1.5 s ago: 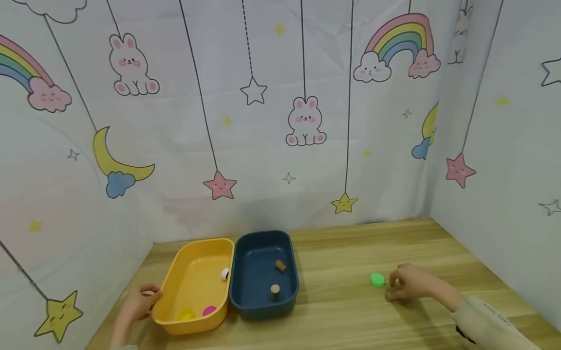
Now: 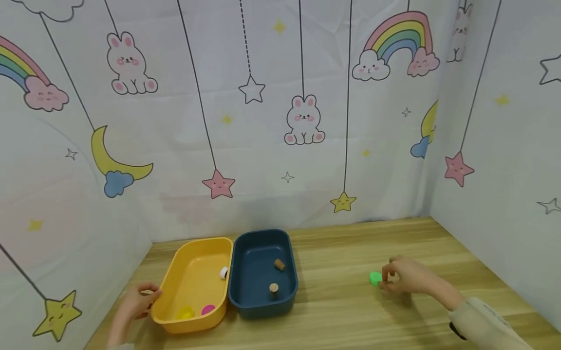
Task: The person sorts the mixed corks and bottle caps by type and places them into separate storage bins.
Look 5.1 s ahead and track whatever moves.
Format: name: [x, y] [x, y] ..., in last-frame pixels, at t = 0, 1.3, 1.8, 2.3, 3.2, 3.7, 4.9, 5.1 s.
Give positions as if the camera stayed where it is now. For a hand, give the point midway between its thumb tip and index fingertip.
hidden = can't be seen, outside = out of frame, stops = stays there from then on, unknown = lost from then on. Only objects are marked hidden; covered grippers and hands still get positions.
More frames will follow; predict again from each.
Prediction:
brown cork: [386, 286] [296, 257] [278, 262] [262, 270] [258, 281] [256, 293] stops
right hand: [375, 283] [292, 258] [275, 262] [258, 269] [253, 277] [258, 263] [344, 250] [354, 255]

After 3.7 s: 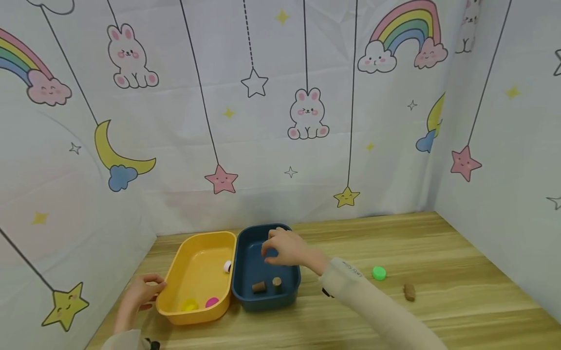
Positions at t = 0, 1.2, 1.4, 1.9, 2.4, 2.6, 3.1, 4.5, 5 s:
green bottle cap: [379, 273] [379, 273] [379, 273] [379, 273] [378, 273] [379, 272] [381, 273] [310, 253] [278, 259]
right hand: [261, 258] [347, 246] [357, 251] [367, 264] [370, 272] [370, 273] [372, 273] [303, 253] [270, 259]

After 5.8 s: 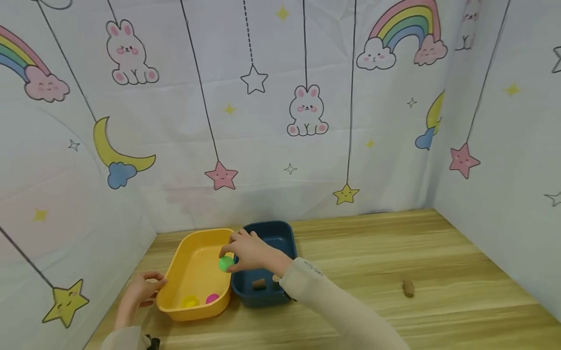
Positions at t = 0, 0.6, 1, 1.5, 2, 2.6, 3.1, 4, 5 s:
green bottle cap: [226, 263] [209, 274] [211, 276] [212, 288] stops
right hand: [221, 264] [204, 273] [206, 276] [211, 273] [223, 267] [256, 262] [307, 261] [372, 264] [403, 288]

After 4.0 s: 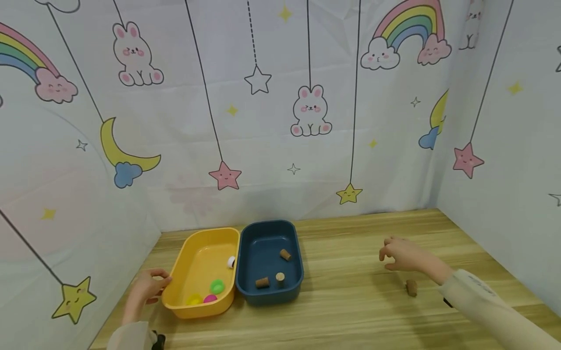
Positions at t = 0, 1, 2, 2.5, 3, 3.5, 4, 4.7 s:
brown cork: [411, 287] [412, 287] [394, 278] [357, 264] [319, 250] [287, 246] [276, 247] hidden
right hand: [376, 263] [406, 287] [388, 276] [354, 263] [316, 249] [284, 246] [272, 246] unknown

